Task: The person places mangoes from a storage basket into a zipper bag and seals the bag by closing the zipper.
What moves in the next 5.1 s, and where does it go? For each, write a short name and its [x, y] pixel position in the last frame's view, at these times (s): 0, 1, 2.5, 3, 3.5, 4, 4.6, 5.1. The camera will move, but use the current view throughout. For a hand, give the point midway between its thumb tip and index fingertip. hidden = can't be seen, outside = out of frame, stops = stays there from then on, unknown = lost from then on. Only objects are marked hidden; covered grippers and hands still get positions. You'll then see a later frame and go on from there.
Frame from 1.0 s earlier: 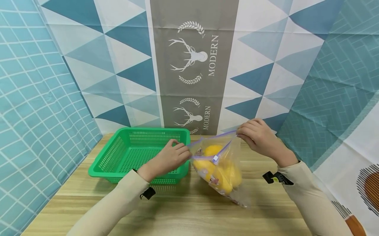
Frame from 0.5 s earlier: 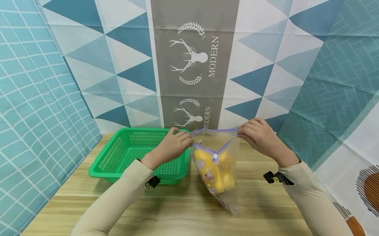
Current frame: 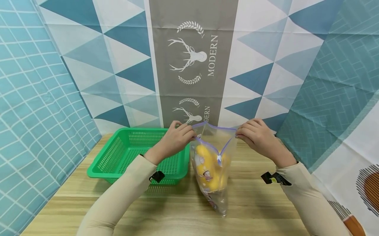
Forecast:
left hand: [192, 139] [197, 141] [198, 141] [197, 141] [197, 142] [197, 143] [197, 142] [194, 128]
right hand: [234, 137] [227, 140] [236, 140] [239, 147] [235, 169] [230, 173] [231, 175] [231, 176]

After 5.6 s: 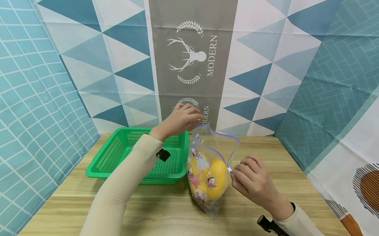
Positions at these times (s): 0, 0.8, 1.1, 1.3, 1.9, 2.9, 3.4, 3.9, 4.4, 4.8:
clear printed zipper bag of mangoes: [210, 170] [210, 170] [210, 170] [211, 169] [214, 168] [217, 166] stops
left hand: [198, 122] [204, 125] [203, 125] [201, 126] [191, 130] [180, 138] [177, 142] [176, 146] [176, 146] [178, 143]
right hand: [231, 176] [230, 177] [231, 177] [234, 176] [251, 163] [260, 151] stops

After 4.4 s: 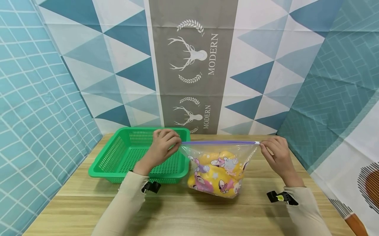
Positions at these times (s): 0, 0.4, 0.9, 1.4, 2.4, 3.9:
left hand: [177, 146] [179, 143] [191, 144] [209, 146] [244, 146] [252, 148]

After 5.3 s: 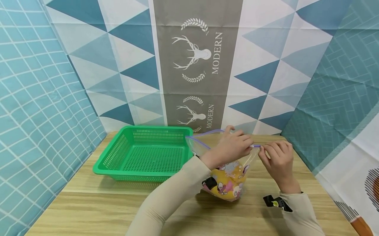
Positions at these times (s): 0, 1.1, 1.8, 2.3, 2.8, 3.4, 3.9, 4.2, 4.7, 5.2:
left hand: [249, 147] [242, 146] [236, 146] [232, 147] [227, 147] [223, 147] [216, 148] [213, 148] [206, 147] [201, 148]

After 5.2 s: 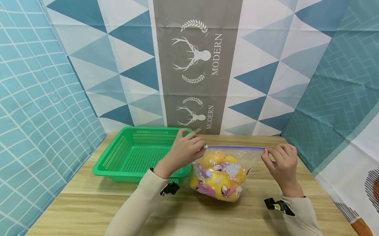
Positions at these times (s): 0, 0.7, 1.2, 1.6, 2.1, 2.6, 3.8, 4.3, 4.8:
left hand: [201, 148] [192, 148] [188, 148] [184, 147] [182, 148] [183, 146] [183, 146] [183, 144] [185, 142]

